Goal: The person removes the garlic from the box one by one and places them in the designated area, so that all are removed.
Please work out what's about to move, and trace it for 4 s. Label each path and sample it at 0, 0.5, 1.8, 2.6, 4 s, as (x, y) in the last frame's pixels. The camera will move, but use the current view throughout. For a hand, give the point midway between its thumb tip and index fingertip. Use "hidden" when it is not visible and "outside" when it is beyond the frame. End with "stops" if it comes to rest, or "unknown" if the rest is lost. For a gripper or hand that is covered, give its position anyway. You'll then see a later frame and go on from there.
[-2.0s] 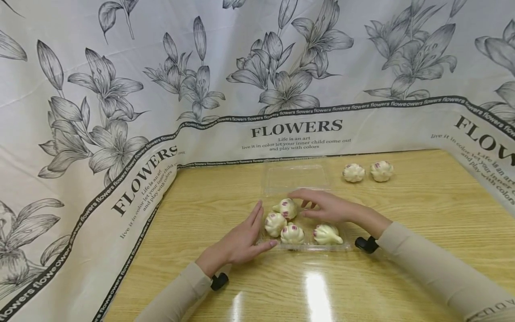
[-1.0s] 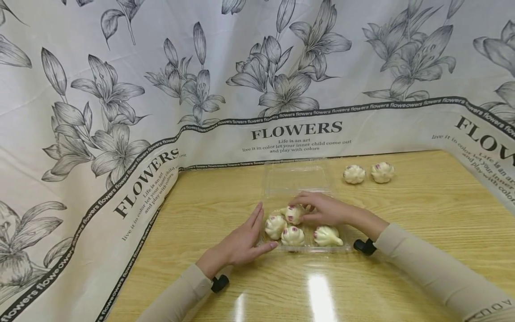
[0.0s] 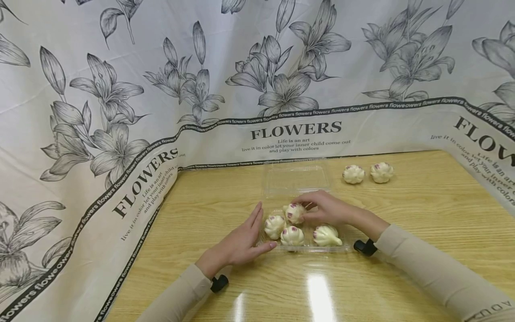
white garlic bulb with purple marks: (295, 213) (295, 207) (317, 186) (351, 177) (413, 161)
right hand: (306, 211) (307, 205) (331, 185) (366, 176) (426, 158)

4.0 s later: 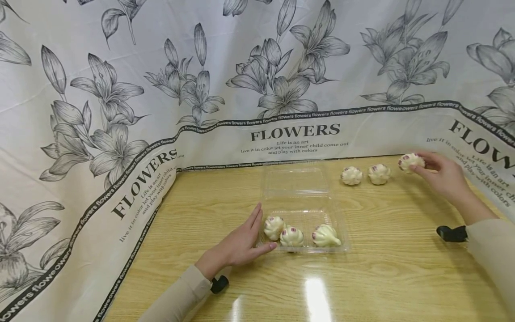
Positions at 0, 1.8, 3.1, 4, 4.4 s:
right hand: (422, 159) (416, 167) (433, 165) (381, 179) (355, 203)

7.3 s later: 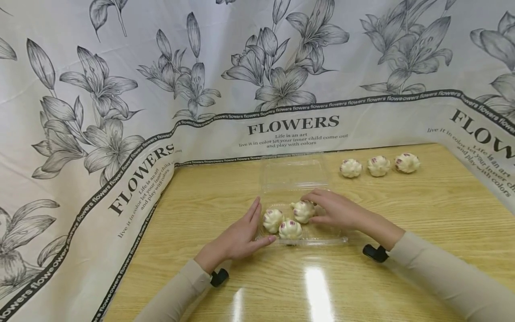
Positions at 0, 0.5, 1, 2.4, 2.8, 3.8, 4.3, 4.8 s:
white garlic bulb with purple marks: (303, 211) (304, 213) (304, 206) (332, 189) (345, 189) (360, 193) stops
right hand: (317, 209) (315, 211) (317, 204) (345, 188) (356, 186) (372, 190) stops

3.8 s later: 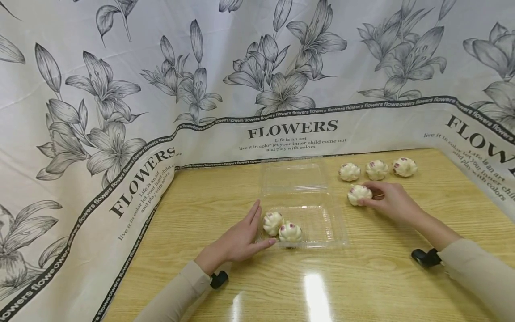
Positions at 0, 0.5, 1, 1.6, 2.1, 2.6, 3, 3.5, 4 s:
right hand: (370, 193) (370, 192) (369, 190) (376, 183) (347, 197) (333, 208) (321, 216) (307, 227) (300, 229)

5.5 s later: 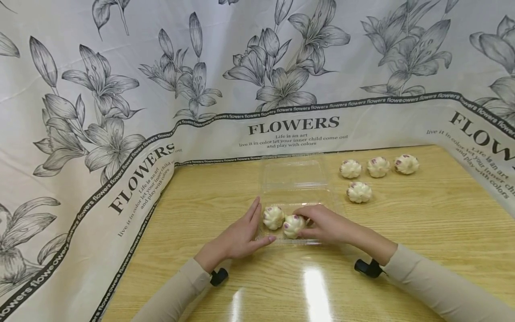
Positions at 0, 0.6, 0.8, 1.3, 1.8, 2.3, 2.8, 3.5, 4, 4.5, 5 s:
white garlic bulb with purple marks: (295, 225) (301, 214) (307, 210) (324, 199) (345, 191) (372, 179) (385, 180) (390, 187) stops
right hand: (305, 227) (314, 214) (319, 209) (337, 200) (358, 190) (385, 178) (398, 179) (404, 185) (404, 185) unknown

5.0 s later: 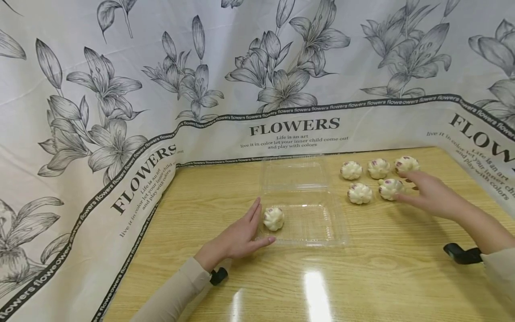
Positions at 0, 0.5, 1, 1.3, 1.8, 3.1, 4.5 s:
white garlic bulb with purple marks: (274, 218) (274, 218) (274, 218) (274, 218) (274, 218) (277, 221) (304, 211)
right hand: (404, 184) (375, 190) (346, 207) (332, 216) (309, 215) (287, 221) (316, 211)

